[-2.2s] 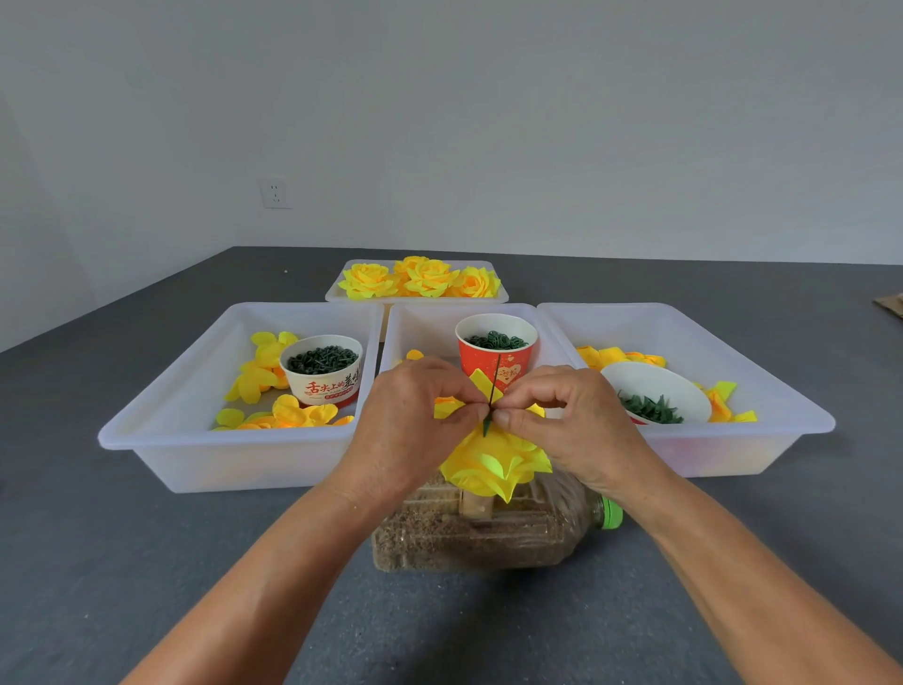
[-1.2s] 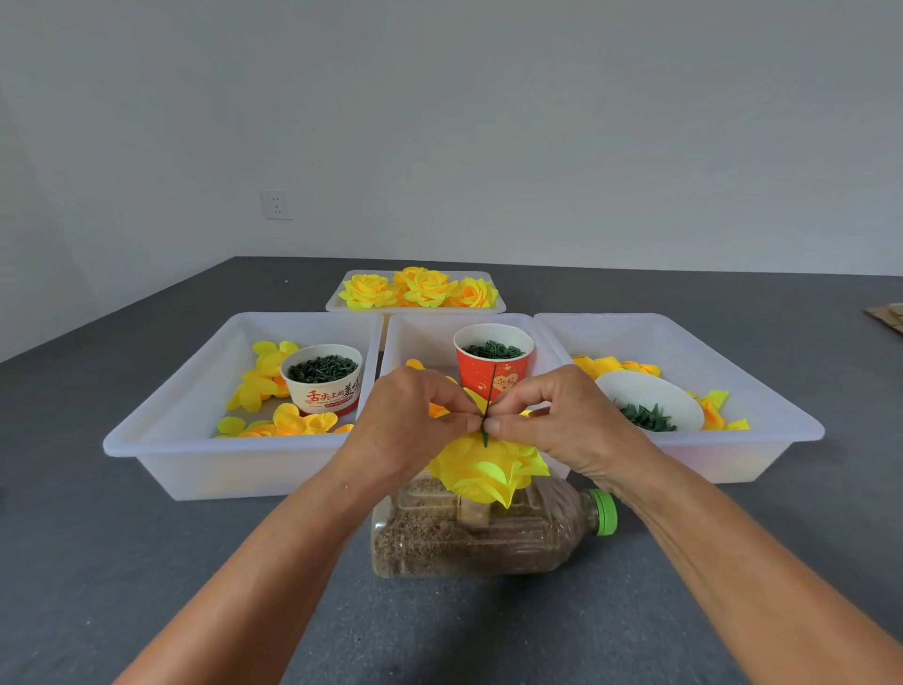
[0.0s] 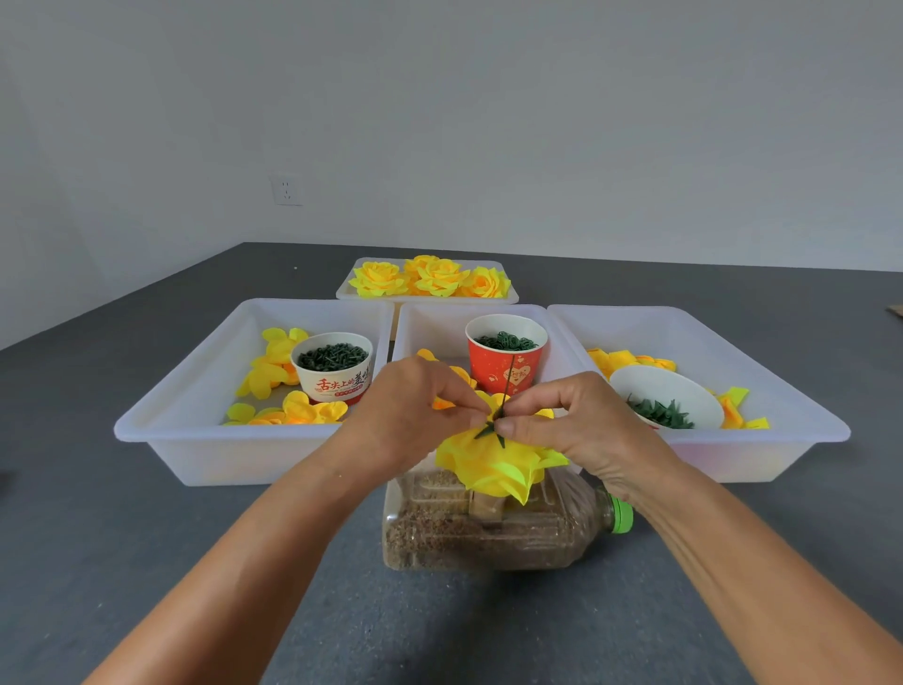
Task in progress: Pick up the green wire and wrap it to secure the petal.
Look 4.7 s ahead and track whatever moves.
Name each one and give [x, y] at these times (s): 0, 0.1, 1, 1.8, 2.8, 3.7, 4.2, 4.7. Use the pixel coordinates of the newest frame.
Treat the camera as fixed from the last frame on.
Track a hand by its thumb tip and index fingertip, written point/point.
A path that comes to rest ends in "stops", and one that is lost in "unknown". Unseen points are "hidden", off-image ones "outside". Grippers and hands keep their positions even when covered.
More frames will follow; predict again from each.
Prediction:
yellow artificial rose: [498, 455] [499, 459] [498, 461] [492, 465] [495, 459] [480, 459] stops
left hand: [484, 412]/[494, 405] [489, 424]/[498, 413] [485, 431]/[490, 432] [516, 399]/[507, 411] [518, 401]/[505, 401] stops
right hand: [490, 427]/[495, 417] [486, 428]/[496, 421] [485, 430]/[485, 432] [481, 427]/[497, 443] [489, 434]/[475, 419] [484, 417]/[496, 446] [482, 415]/[488, 431] [481, 420]/[484, 430]

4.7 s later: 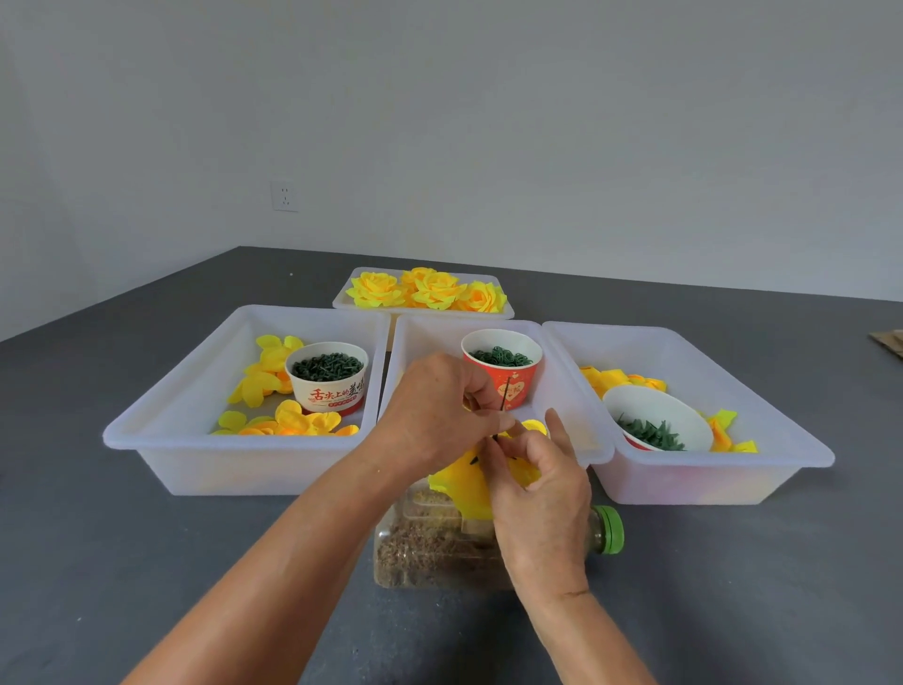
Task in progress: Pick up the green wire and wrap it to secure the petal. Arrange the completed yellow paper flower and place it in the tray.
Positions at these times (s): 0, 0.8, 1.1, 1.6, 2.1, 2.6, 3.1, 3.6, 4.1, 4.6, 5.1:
yellow artificial rose: [476, 477] [488, 478] [480, 466] [485, 435] [486, 438] [485, 411] [502, 382] [549, 343] [545, 337] [497, 307] [477, 314]
left hand: [515, 414]/[499, 417] [509, 411]/[498, 412] [433, 396]/[445, 386] [468, 475]/[462, 462] [505, 474]/[499, 457] [498, 501]/[492, 477] [516, 459]/[502, 425] [494, 450]/[499, 462] [499, 321]/[477, 327] [476, 280]/[470, 283] [447, 302]/[451, 301]
right hand: [477, 437]/[480, 447] [476, 444]/[477, 447] [476, 442]/[478, 439] [485, 396]/[490, 408] [487, 402]/[488, 414] [487, 373]/[489, 378] [509, 336]/[510, 343] [562, 309]/[565, 317] [528, 331]/[510, 321] [499, 324]/[497, 314] [472, 334]/[471, 335]

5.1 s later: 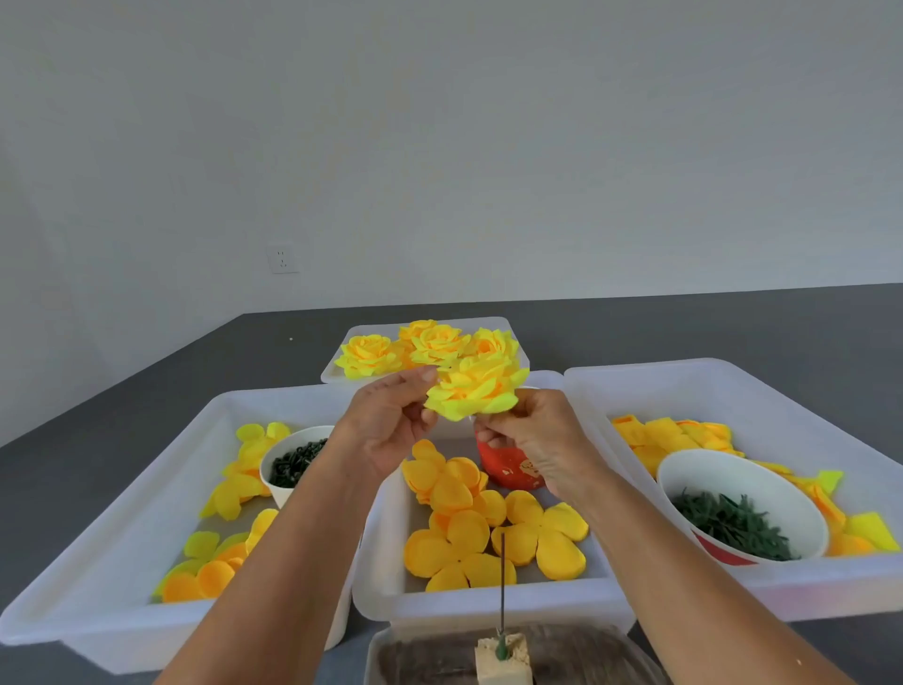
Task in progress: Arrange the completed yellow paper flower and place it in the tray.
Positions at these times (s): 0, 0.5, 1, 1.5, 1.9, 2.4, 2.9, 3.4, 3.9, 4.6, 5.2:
yellow artificial rose: [477, 386] [476, 381] [473, 416] [472, 395] [478, 385] [470, 393] [468, 414] [464, 411] [458, 427] [471, 408] [461, 414]
left hand: [438, 375]/[443, 373] [429, 371]/[431, 395] [429, 406]/[432, 403] [412, 374]/[424, 385] [406, 370]/[413, 379] [415, 372]/[421, 386] [420, 400]/[424, 407] [428, 385]/[432, 388] [441, 399]/[435, 402] [432, 400]/[428, 409] [427, 395]/[424, 401]
right hand: [473, 410]/[472, 413] [469, 408]/[473, 407] [477, 420]/[478, 425] [465, 424]/[464, 418] [468, 416]/[472, 412] [466, 415]/[469, 410] [476, 415]/[475, 412] [474, 422]/[466, 418] [469, 433]/[462, 420] [475, 414]/[476, 411] [469, 427]/[467, 423]

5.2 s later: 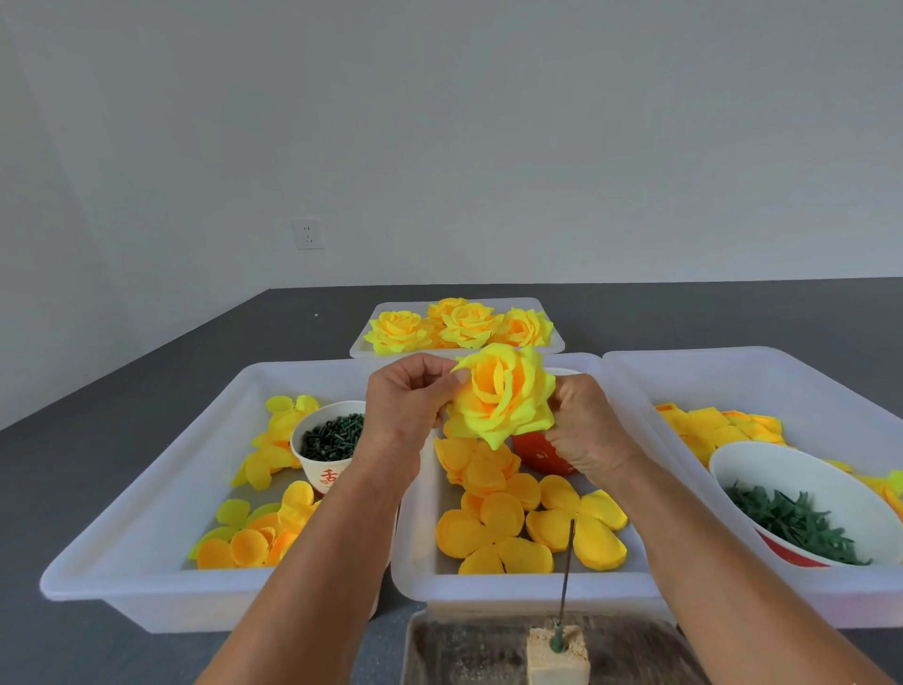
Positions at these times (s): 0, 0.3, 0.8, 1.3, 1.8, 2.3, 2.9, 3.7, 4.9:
yellow artificial rose: [501, 394] [517, 365] [511, 375] [509, 388] [501, 396] [518, 376] [513, 381] [513, 390] [529, 366]
left hand: [466, 372]/[464, 378] [445, 343]/[451, 366] [453, 356]/[465, 379] [461, 373]/[470, 388] [446, 377]/[461, 385] [449, 349]/[456, 385] [465, 375]/[466, 385] [479, 356]/[477, 373] [454, 344]/[469, 378]
right hand: [507, 407]/[505, 403] [511, 384]/[516, 380] [509, 382]/[514, 379] [510, 395]/[514, 398] [513, 409]/[507, 404] [517, 390]/[521, 389] [516, 385]/[517, 389] [523, 396]/[519, 395] [524, 385]/[534, 397]

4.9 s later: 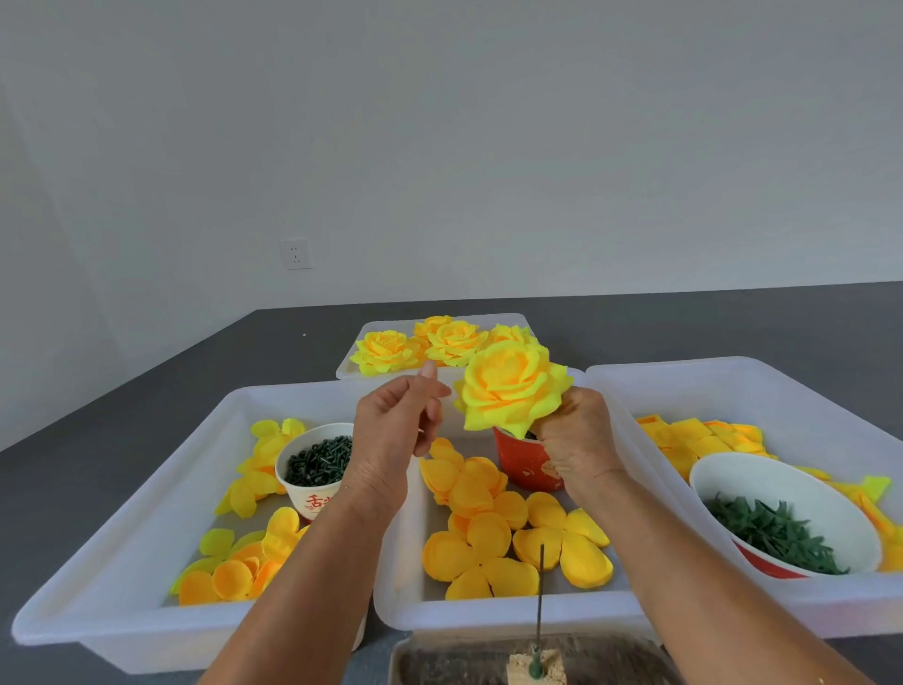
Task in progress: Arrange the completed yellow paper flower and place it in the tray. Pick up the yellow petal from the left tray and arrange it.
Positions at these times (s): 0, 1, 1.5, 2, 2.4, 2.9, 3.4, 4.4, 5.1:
yellow artificial rose: [511, 384] [517, 382] [499, 387] [494, 391] [470, 320] [421, 319] [419, 320] [411, 320] [411, 320]
left hand: [435, 366]/[450, 399] [481, 383]/[484, 411] [460, 403]/[464, 407] [459, 405]/[453, 404] [439, 334]/[434, 337] [417, 364]/[427, 365] [413, 362]/[424, 361] [322, 536]/[302, 514] [286, 561]/[281, 527]
right hand: [507, 404]/[517, 415] [489, 398]/[502, 399] [482, 408]/[491, 402] [541, 378]/[522, 390] [493, 325]/[496, 328] [436, 317]/[447, 313] [443, 310]/[450, 323] [358, 439]/[359, 453] [356, 461]/[361, 473]

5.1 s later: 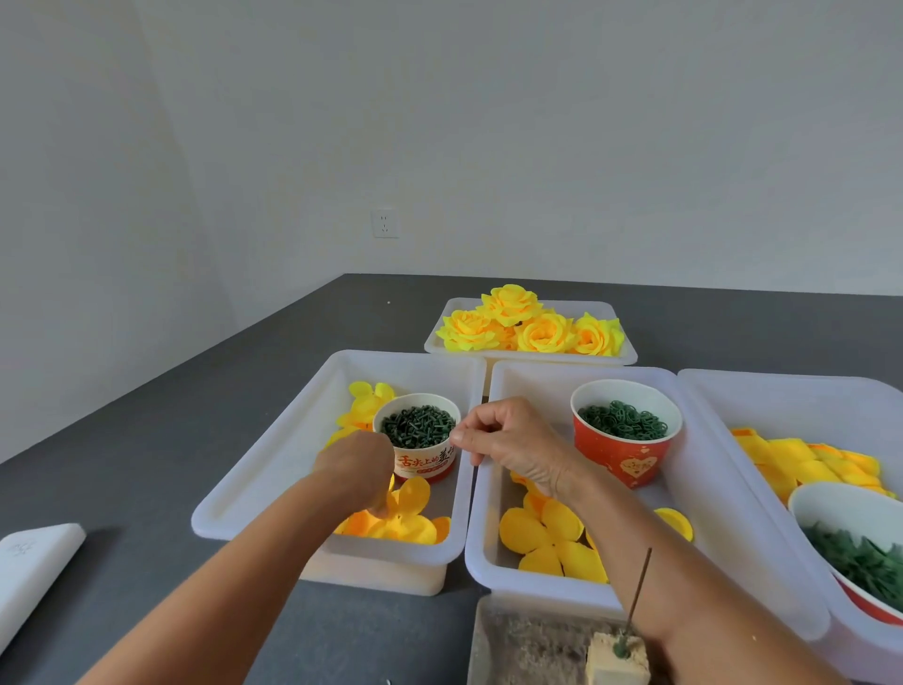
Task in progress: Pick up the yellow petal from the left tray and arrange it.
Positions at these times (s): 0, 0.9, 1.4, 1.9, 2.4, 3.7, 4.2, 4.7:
yellow four-lobed petal piece: [385, 500] [421, 418] [416, 442] [423, 438] [413, 440] [414, 433] [421, 432] [415, 426]
left hand: [382, 510]/[377, 480] [404, 414]/[403, 415] [425, 431]/[428, 428] [430, 427]/[431, 423] [420, 411]/[416, 416] [424, 422]/[424, 417] [425, 423]/[434, 400] [426, 423]/[428, 402]
right hand: [449, 434]/[453, 446] [433, 420]/[430, 404] [427, 433]/[435, 431] [438, 411]/[442, 418] [419, 410]/[432, 425] [421, 409]/[439, 425] [425, 420]/[456, 426] [428, 402]/[434, 417]

